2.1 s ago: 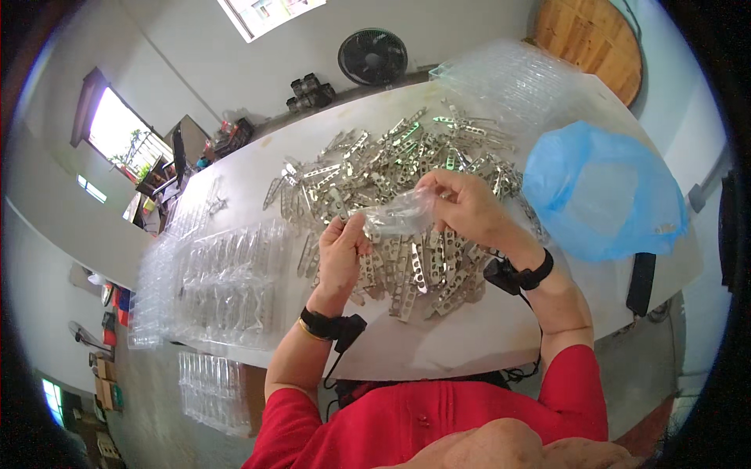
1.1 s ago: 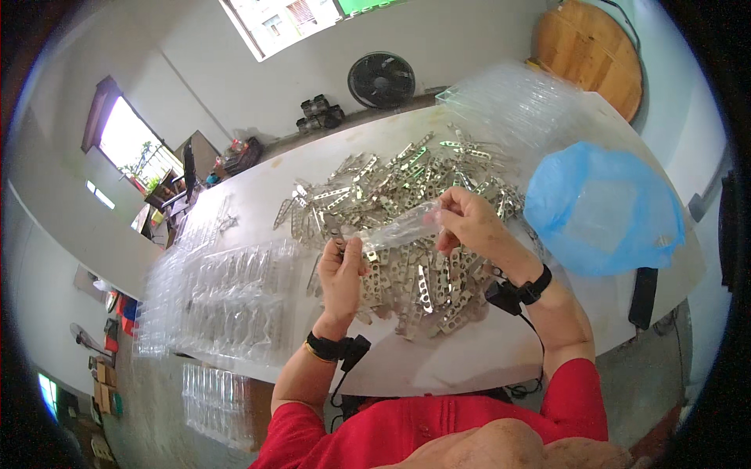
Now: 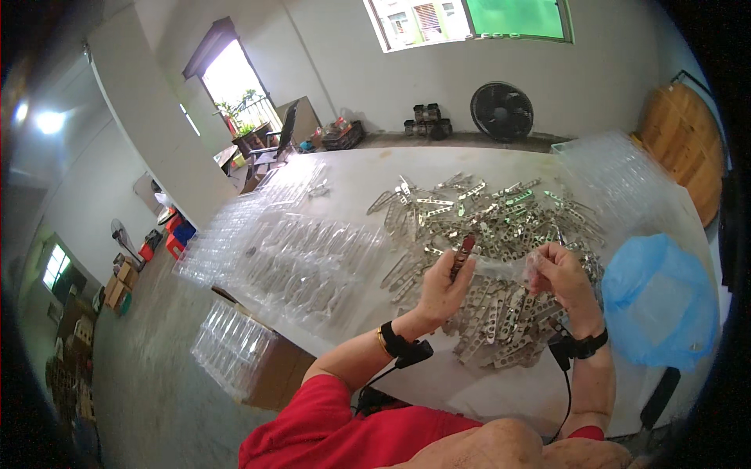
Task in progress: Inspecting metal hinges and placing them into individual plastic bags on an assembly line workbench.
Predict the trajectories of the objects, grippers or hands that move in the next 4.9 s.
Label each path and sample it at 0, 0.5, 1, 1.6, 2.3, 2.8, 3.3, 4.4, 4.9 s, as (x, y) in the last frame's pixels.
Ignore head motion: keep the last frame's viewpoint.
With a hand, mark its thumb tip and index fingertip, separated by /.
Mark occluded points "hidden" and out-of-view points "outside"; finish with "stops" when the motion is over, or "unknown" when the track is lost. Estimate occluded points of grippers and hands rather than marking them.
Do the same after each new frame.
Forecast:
small clear plastic bag: (502, 269) (498, 258) (499, 253) (498, 252) (499, 250) (508, 263) (510, 255) (547, 248) (544, 247)
perforated metal hinge: (462, 256) (440, 235) (441, 245) (442, 245) (440, 245) (455, 244) (458, 233) (473, 260) (501, 287)
left hand: (471, 262)/(462, 266) (457, 247)/(455, 257) (455, 243)/(453, 255) (456, 245)/(453, 257) (454, 243)/(450, 257) (470, 247)/(462, 262) (466, 246)/(469, 252) (481, 267)/(482, 273) (499, 295)/(504, 295)
right hand: (536, 252)/(534, 259) (538, 257)/(539, 257) (538, 258)/(540, 261) (532, 255)/(536, 258) (537, 252)/(544, 247) (533, 262)/(543, 244) (540, 256)/(541, 260) (566, 230)/(563, 238) (578, 222)/(572, 233)

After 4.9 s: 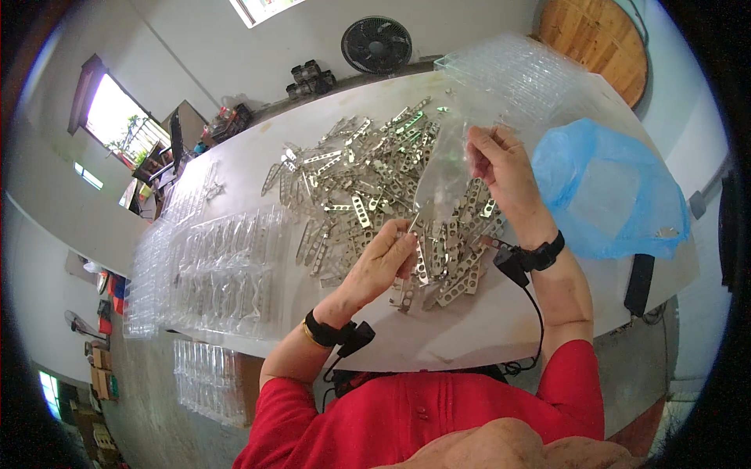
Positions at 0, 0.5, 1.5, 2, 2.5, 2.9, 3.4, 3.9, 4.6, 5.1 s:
small clear plastic bag: (445, 168) (416, 172) (422, 192) (417, 189) (417, 208) (411, 207) (417, 212) (417, 203) (407, 200) (405, 203)
perforated metal hinge: (412, 225) (404, 216) (411, 214) (405, 207) (408, 211) (409, 207) (422, 208) (424, 197) (416, 194) (414, 197)
left hand: (411, 235)/(420, 232) (408, 228)/(413, 214) (400, 225)/(405, 217) (400, 224)/(403, 216) (402, 225)/(410, 221) (398, 225)/(393, 237) (403, 229)/(394, 245) (380, 215)/(387, 209) (390, 227)/(397, 219) (393, 226)/(402, 216)
right hand: (477, 129)/(475, 143) (432, 171)/(432, 177) (403, 257)/(408, 246) (411, 229)/(403, 207) (413, 248)/(403, 221) (425, 213)/(421, 203) (427, 210)/(422, 204) (438, 185)/(438, 188) (433, 178)/(430, 181) (430, 181)/(426, 187)

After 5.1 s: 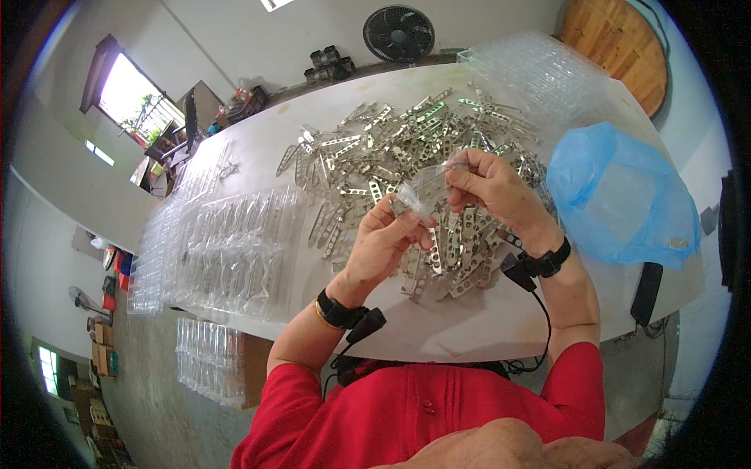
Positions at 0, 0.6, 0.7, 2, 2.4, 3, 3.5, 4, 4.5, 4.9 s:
small clear plastic bag: (425, 190) (421, 191) (422, 189) (416, 181) (418, 179) (413, 183) (416, 184) (419, 183) (431, 193) (443, 190)
left hand: (411, 213)/(420, 203) (388, 207)/(393, 203) (389, 206)/(393, 206) (369, 187)/(375, 194) (371, 189)/(372, 188) (351, 189)/(358, 193) (378, 205)/(385, 193) (360, 202)/(361, 206) (420, 213)/(420, 202) (429, 214)/(426, 206)
right hand: (451, 170)/(446, 176) (451, 171)/(448, 175) (452, 169)/(449, 173) (456, 165)/(458, 170) (455, 167)/(459, 171) (455, 165)/(456, 168) (454, 168)/(454, 170) (460, 163)/(462, 165) (444, 186)/(446, 185) (443, 191)/(444, 190)

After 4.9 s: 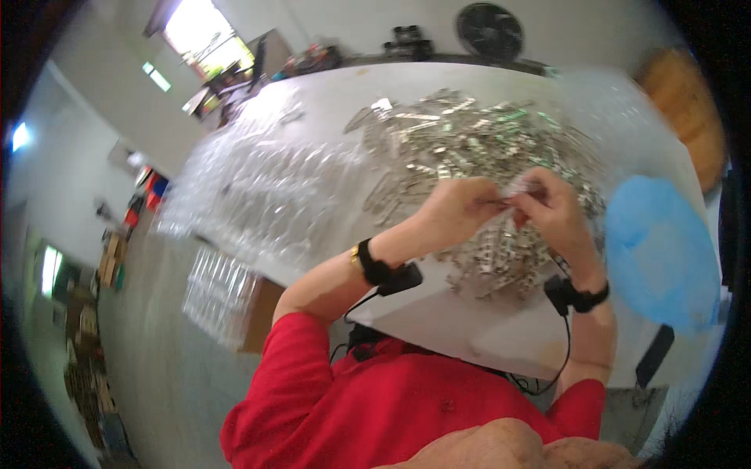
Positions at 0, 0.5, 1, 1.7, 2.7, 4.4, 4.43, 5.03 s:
small clear plastic bag: (516, 191) (505, 212) (500, 228) (338, 133) (350, 154) (343, 171) stops
perforated metal hinge: (514, 196) (503, 215) (498, 230) (338, 133) (350, 154) (343, 171) stops
left hand: (497, 211)/(496, 203) (485, 232)/(479, 223) (476, 260)/(471, 251) (338, 146)/(334, 149) (339, 167)/(338, 165) (417, 288)/(400, 284) (415, 291)/(397, 287) (419, 311)/(410, 300)
right hand: (517, 192)/(518, 192) (506, 210)/(508, 206) (490, 237)/(495, 225) (496, 221)/(495, 210) (494, 222)/(493, 213) (488, 421)/(477, 399) (485, 419)/(474, 396) (547, 407)/(534, 389)

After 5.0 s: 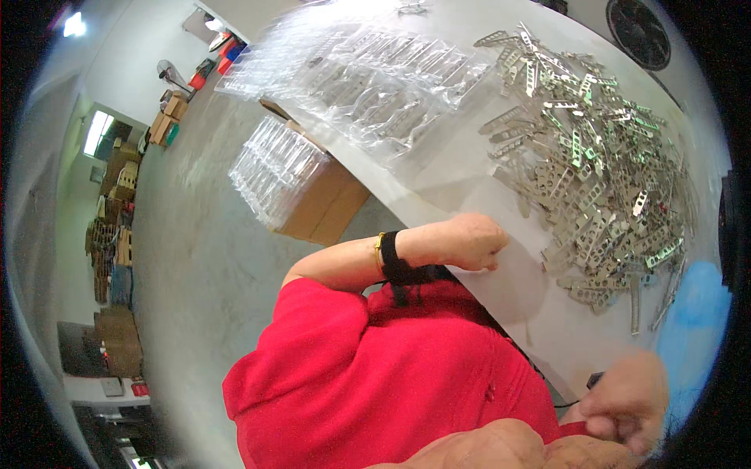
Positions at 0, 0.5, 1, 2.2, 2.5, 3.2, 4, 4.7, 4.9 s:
clear plastic compartment tray: (287, 47) (287, 47) (287, 47) (287, 47) (278, 48) (274, 39) (440, 74) (450, 78) (457, 69)
left hand: (493, 268)/(487, 251) (494, 265)/(485, 252) (495, 268)/(490, 255) (238, 95)/(251, 107) (247, 87)/(256, 95) (249, 83)/(249, 84) (320, 77)/(333, 67) (329, 85)/(340, 72) (328, 74)/(337, 63)
right hand: (577, 441)/(581, 419) outside/(565, 451) outside/(532, 443) (525, 317)/(535, 303) (522, 333)/(558, 252) (523, 337)/(550, 254) (556, 194)/(578, 152) (550, 211)/(562, 175) (556, 215)/(567, 183)

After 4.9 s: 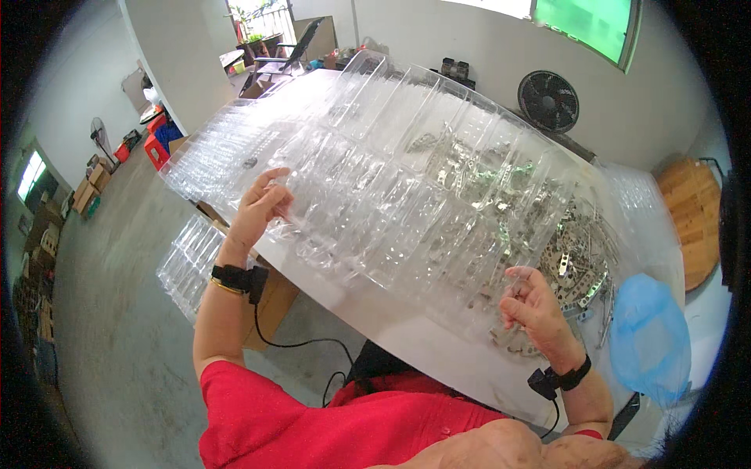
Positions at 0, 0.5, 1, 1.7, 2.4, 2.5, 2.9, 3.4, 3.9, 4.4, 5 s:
clear plastic compartment tray: (408, 188) (370, 194) (337, 207) (323, 201) (329, 205) (327, 206) (336, 205) (332, 193) stops
left hand: (283, 187)/(291, 174) (252, 183)/(260, 180) (232, 189)/(236, 189) (229, 188)/(230, 187) (233, 191)/(235, 190) (233, 192)/(235, 191) (234, 193)/(236, 192) (236, 189)/(236, 191) (233, 187)/(236, 186) (236, 185)/(235, 182) (359, 224)/(369, 211)
right hand: (504, 302)/(507, 273) (472, 280)/(472, 263) (415, 260)/(418, 253) (399, 252)/(399, 253) (394, 252)/(397, 255) (396, 252)/(398, 256) (413, 252)/(413, 254) (501, 238)/(493, 236) (548, 249)/(541, 246) (545, 252)/(538, 248) (553, 254)/(543, 249)

